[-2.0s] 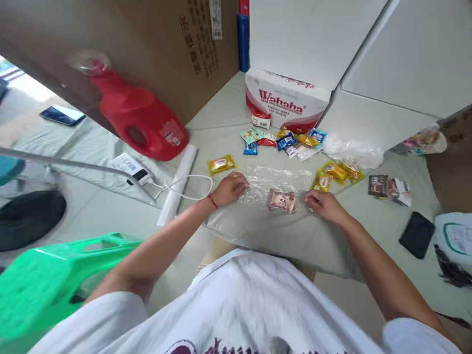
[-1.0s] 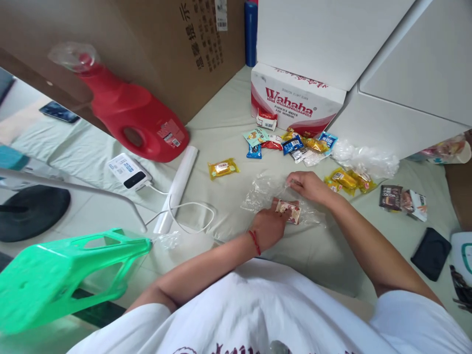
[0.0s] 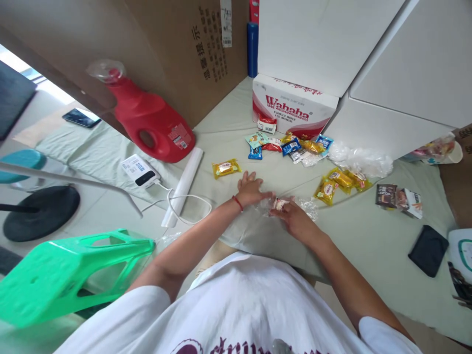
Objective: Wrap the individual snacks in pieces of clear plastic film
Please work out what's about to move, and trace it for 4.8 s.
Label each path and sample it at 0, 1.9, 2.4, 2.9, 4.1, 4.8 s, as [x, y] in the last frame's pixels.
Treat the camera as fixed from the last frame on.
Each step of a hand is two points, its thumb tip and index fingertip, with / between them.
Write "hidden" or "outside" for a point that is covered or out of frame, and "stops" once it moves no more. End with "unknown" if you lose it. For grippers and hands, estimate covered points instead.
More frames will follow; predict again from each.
pink-brown snack packet: [280, 205] [342, 223] [379, 217] [414, 211] stops
clear plastic film piece: [283, 205] [342, 223] [380, 217] [414, 211] stops
clear plastic film piece: hidden hidden hidden [384, 167] [284, 229] [281, 219]
left hand: [268, 193]/[261, 185] [285, 238]/[298, 223] [236, 222]/[241, 220] [237, 223]/[242, 222] [277, 225]/[274, 226] [266, 215]/[264, 217]
right hand: [282, 216]/[269, 213] [351, 226]/[344, 221] unknown

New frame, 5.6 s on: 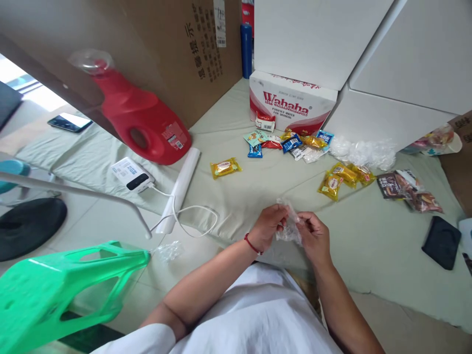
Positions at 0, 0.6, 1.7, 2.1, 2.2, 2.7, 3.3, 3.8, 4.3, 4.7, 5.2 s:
clear plastic film piece: [288, 222] [301, 217] [288, 221] [284, 222] [284, 224] [283, 224] [283, 226] [282, 226] [283, 226] [278, 217] [279, 221]
left hand: [292, 207]/[289, 217] [274, 209]/[268, 212] [267, 212]/[262, 203] [266, 212]/[266, 209] [268, 214]/[267, 213] [271, 210]/[271, 214] [264, 211]/[261, 214] [263, 208]/[260, 212] [267, 212]/[263, 216] [258, 200]/[252, 204] [273, 204]/[267, 209]
right hand: [295, 219]/[294, 220] [334, 204]/[328, 208] [274, 213]/[267, 207] [271, 211]/[267, 213] [271, 211]/[267, 214] [275, 216]/[272, 209] [278, 212]/[273, 209] [274, 212]/[268, 211] [270, 214]/[265, 213] [287, 223]/[280, 224] [274, 210]/[269, 205]

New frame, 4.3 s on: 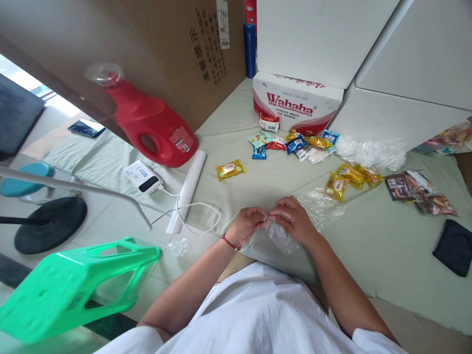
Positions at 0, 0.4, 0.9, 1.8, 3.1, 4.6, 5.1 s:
clear plastic film piece: [286, 228] [282, 218] [283, 222] [280, 214] [295, 203] [285, 216] [285, 216]
black and white snack packet: [303, 154] [303, 154] [303, 154] [303, 154] [303, 154] [292, 190] [292, 191]
left hand: [271, 215]/[267, 218] [262, 202]/[256, 206] [276, 208]/[270, 212] [251, 191]/[249, 187] [276, 194]/[279, 182] stops
right hand: [274, 216]/[268, 216] [290, 226]/[283, 226] [277, 213]/[272, 208] [317, 205]/[314, 204] [326, 165]/[325, 171] [301, 182]/[301, 184] [315, 133]/[312, 134]

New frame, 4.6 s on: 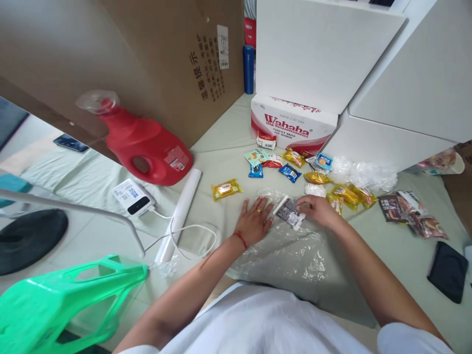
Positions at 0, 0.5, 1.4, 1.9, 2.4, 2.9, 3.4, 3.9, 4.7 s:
clear plastic film piece: [286, 246] [286, 246] [286, 246] [286, 246] [286, 246] [281, 237] [277, 213] [277, 212] [277, 226]
red and cream snack packet: [313, 163] [310, 158] [288, 212] [282, 231] [280, 224] [283, 225] [283, 225] [288, 226] [279, 225]
left hand: [272, 219]/[274, 205] [272, 219]/[274, 204] [272, 220]/[274, 205] [269, 216]/[271, 202] [264, 213]/[266, 198] [244, 273]/[250, 265] [245, 203]/[245, 199] [279, 237]/[289, 229] unknown
right hand: [299, 206]/[298, 207] [312, 156]/[309, 155] [285, 220]/[286, 203] [281, 242]/[275, 219] [277, 237]/[277, 211] [315, 271]/[308, 272] [316, 220]/[312, 220] [281, 195]/[283, 191] [284, 237]/[271, 234]

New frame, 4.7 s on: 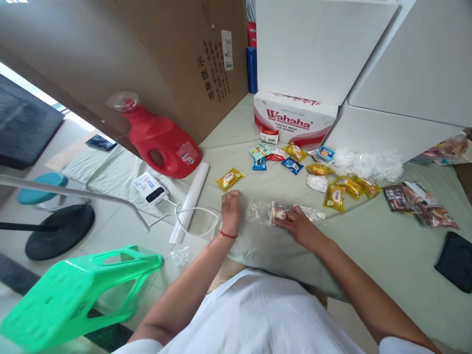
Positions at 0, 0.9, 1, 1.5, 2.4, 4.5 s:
clear plastic film piece: [279, 212] [298, 213] [293, 213] [313, 238] [425, 212] [430, 219]
red and cream snack packet: [282, 214] [294, 213] [285, 213] [309, 238] [425, 213] [430, 219]
right hand: [286, 224]/[273, 221] [306, 210]/[309, 201] [308, 213]/[308, 213] [316, 227]/[306, 231] [433, 207]/[428, 209] unknown

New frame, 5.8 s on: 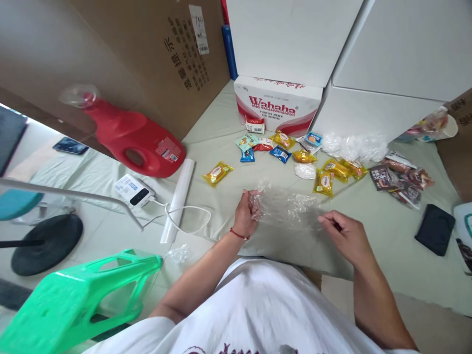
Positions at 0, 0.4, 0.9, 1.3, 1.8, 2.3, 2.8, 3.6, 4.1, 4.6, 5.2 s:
clear plastic film piece: [288, 208] [280, 207] [277, 223] [282, 208] [284, 214] [282, 222] stops
yellow snack packet: [324, 182] [324, 182] [324, 182] [324, 182] [324, 182] [325, 181] [294, 200] [288, 199] [277, 205] [277, 205] hidden
mint green snack packet: [246, 142] [246, 142] [246, 142] [246, 142] [246, 142] [246, 142] [246, 142] [246, 142] [246, 142] [255, 134] [276, 204]
left hand: [246, 186]/[260, 194] [245, 189]/[256, 194] [261, 200]/[259, 204] [251, 187]/[251, 191] [265, 205]/[272, 203] [269, 218]/[265, 194] stops
right hand: [313, 224]/[315, 229] [273, 214]/[271, 217] [287, 202]/[290, 203] [315, 195]/[319, 196] [280, 237]/[272, 231] [325, 182]/[335, 178] [301, 199]/[295, 188] [289, 204]/[282, 192] [273, 167]/[271, 166] [261, 141]/[258, 136] [290, 212]/[277, 212]

